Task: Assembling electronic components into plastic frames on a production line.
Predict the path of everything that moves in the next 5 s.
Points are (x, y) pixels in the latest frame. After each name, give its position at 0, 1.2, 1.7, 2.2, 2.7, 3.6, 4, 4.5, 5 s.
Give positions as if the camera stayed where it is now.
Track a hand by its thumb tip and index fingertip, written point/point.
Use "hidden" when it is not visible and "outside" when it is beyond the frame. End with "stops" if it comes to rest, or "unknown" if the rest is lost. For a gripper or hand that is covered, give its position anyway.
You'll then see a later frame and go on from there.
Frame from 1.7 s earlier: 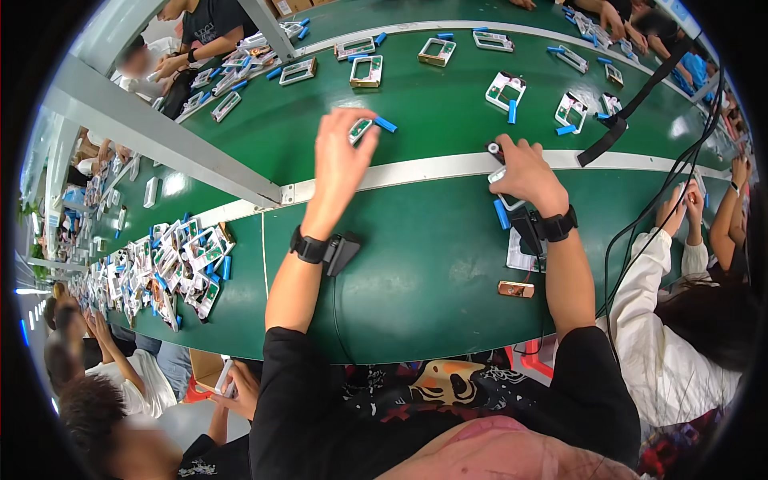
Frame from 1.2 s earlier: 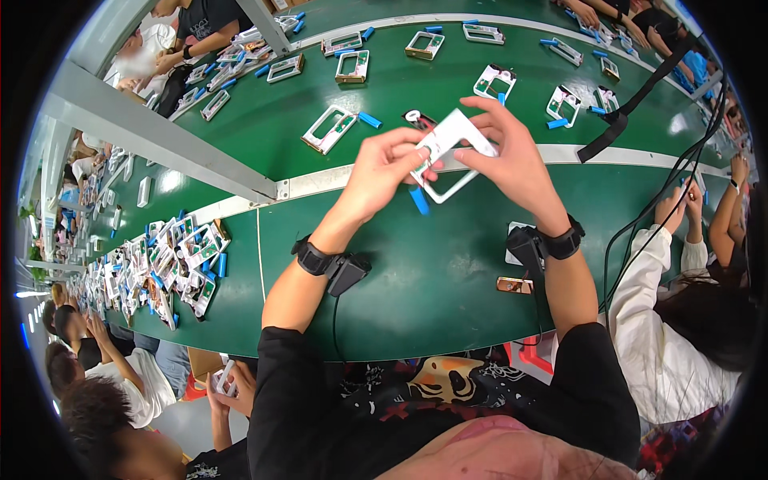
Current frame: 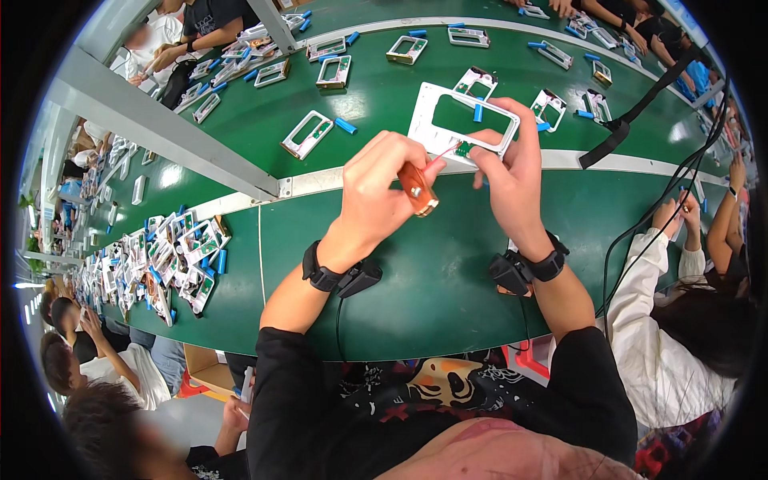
white plastic frame with blue battery: (463, 127) (466, 152) (472, 147) (470, 146) (473, 147) (439, 142) (400, 135) (391, 131) (398, 131)
left hand: (432, 164)/(423, 159) (421, 163)/(410, 146) (418, 152)/(411, 134) (415, 154)/(402, 103) (417, 158)/(411, 95) (406, 149)/(410, 116) (389, 148)/(382, 124) (369, 146)/(351, 120) (358, 141)/(337, 118)
right hand: (471, 150)/(487, 106) (460, 166)/(487, 115) (463, 163)/(491, 107) (461, 159)/(492, 111) (457, 159)/(494, 114) (457, 157)/(478, 108) (513, 120)/(517, 90) (551, 110)/(552, 91) (616, 118)/(617, 100)

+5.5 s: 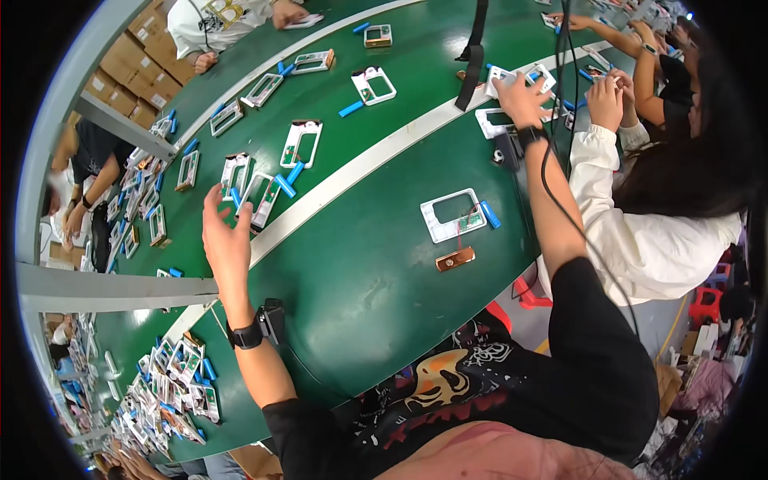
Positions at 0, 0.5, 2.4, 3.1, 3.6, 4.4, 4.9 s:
white plastic frame with blue battery: (502, 83) (478, 136) (358, 197) (318, 154) (349, 126) (350, 127) (354, 135)
white plastic frame with blue battery: (496, 122) (496, 122) (443, 200) (456, 183) stops
left hand: (245, 208)/(216, 187) (290, 202)/(271, 179) (402, 269)/(386, 243) (323, 159)/(329, 146) (350, 143)/(342, 140) (351, 153)/(343, 148) (349, 151)/(343, 147)
right hand: (490, 78)/(515, 71) (464, 118)/(480, 101) (473, 216)/(440, 171) (357, 153)/(334, 115) (355, 134)/(344, 128) (358, 121)/(347, 126) (361, 143)/(349, 105)

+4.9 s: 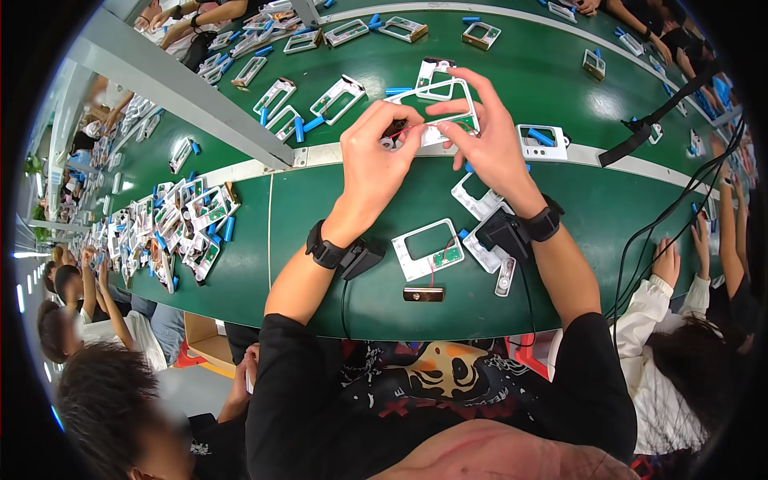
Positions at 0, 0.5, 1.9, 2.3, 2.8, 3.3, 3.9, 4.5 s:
white plastic frame with blue battery: (437, 115) (457, 117) (471, 124) (500, 107) (478, 118) (466, 128) (456, 119) (433, 136)
left hand: (421, 127)/(417, 120) (430, 134)/(423, 126) (414, 126)/(392, 100) (443, 143)/(442, 107) (418, 116)/(414, 111) (410, 115)/(410, 131) (398, 100)/(407, 100) (410, 100)/(421, 97)
right hand: (440, 128)/(453, 82) (456, 130)/(477, 80) (471, 140)/(502, 82) (493, 124)/(526, 70) (477, 134)/(504, 80) (463, 142)/(493, 88) (457, 131)/(480, 75) (460, 154)/(452, 99)

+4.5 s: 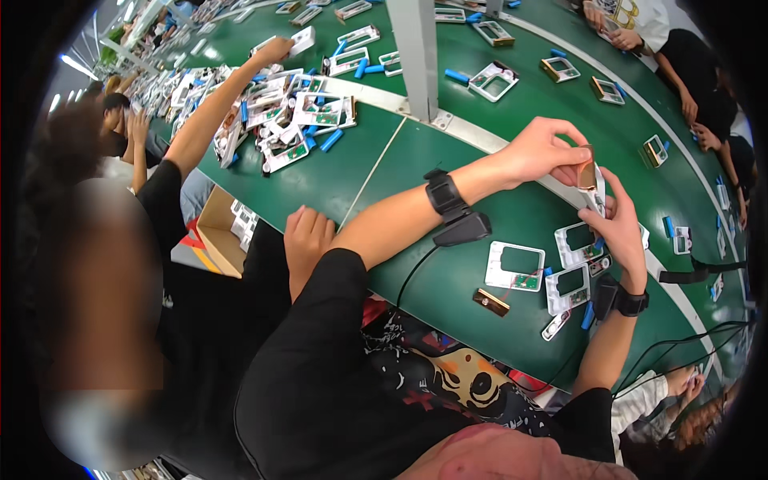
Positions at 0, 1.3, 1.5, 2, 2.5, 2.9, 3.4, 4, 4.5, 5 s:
white plastic frame with blue battery: (515, 266) (515, 266) (529, 265) (560, 151) (589, 154) (592, 146) (598, 154) (607, 169) (607, 179) (615, 182)
white plastic frame with blue battery: (593, 188) (557, 122) (524, 87) stops
left hand: (585, 149)/(586, 150) (526, 276)/(563, 214) (518, 277)/(560, 223) (559, 184)/(571, 143) (581, 187)/(582, 113) (569, 170)/(567, 112) (566, 148)/(565, 125) (570, 160)/(579, 161) (567, 166)/(580, 163) (577, 163)/(580, 126)
right hand: (584, 210)/(597, 164) (574, 140)/(593, 121) (595, 169)/(602, 143) (578, 189)/(585, 150) (591, 161)/(605, 141) (599, 162)/(636, 140) (584, 165)/(623, 149) (598, 178)/(632, 146) (596, 185)/(630, 158) (603, 187)/(643, 170)

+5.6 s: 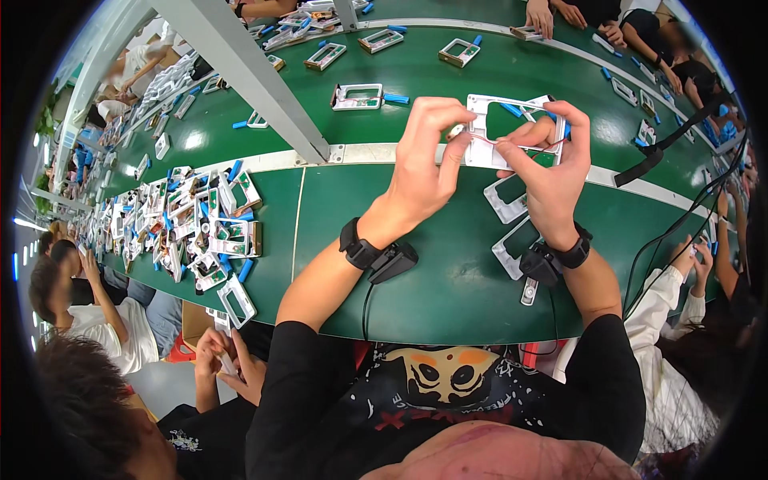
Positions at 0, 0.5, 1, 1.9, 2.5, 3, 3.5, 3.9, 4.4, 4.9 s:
white plastic frame with blue battery: (514, 134) (524, 133) (529, 128) (519, 138) (522, 139) (517, 138) (465, 107) (416, 127) (397, 121) (394, 123)
white plastic frame with blue battery: (576, 164) (576, 164) (576, 164) (576, 164) (576, 164) (576, 164) (576, 164) (576, 164) (576, 164) (564, 153)
left hand: (467, 135)/(464, 113) (469, 130)/(447, 94) (472, 131)/(464, 107) (464, 126)/(460, 106) (465, 129)/(461, 112) (459, 128)/(458, 112) (412, 107)/(416, 91) (378, 120)/(379, 114) (363, 110)/(355, 103) (363, 93)/(349, 78)
right hand: (503, 146)/(539, 99) (506, 145)/(550, 100) (508, 136)/(548, 95) (495, 145)/(534, 109) (494, 144)/(531, 107) (492, 148)/(528, 108) (493, 144)/(507, 88) (563, 106)/(560, 77) (576, 130)/(579, 104) (571, 171)/(568, 134)

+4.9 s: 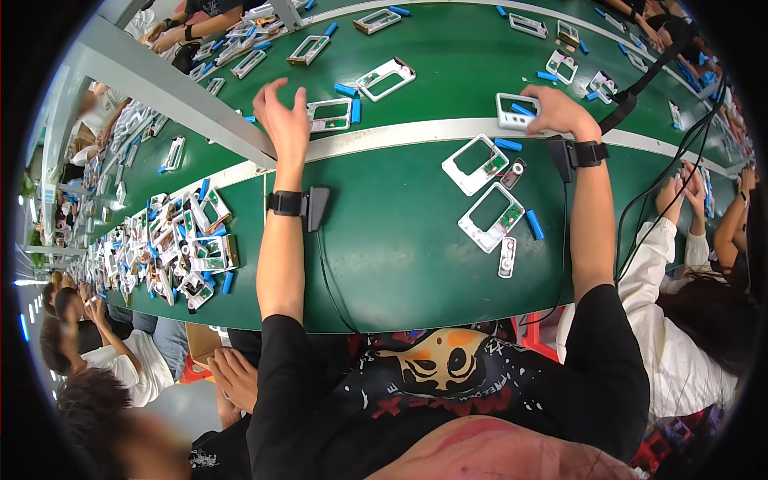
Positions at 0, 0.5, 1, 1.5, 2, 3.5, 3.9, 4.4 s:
white plastic frame with blue battery: (521, 113) (423, 99) (422, 100) (398, 97) (382, 106) (432, 100) (446, 105) (451, 104)
left hand: (306, 92)/(290, 81) (429, 119)/(419, 92) (416, 113)/(404, 92) (407, 102)/(405, 87) (406, 97)/(381, 71) (419, 109)/(392, 75) (407, 112)/(391, 78) (414, 107)/(394, 75)
right hand: (534, 131)/(525, 93) (446, 105)/(438, 74) (439, 109)/(445, 76) (445, 94)/(454, 68) (415, 130)/(416, 94) (453, 113)/(467, 62) (452, 123)/(467, 69) (457, 123)/(479, 69)

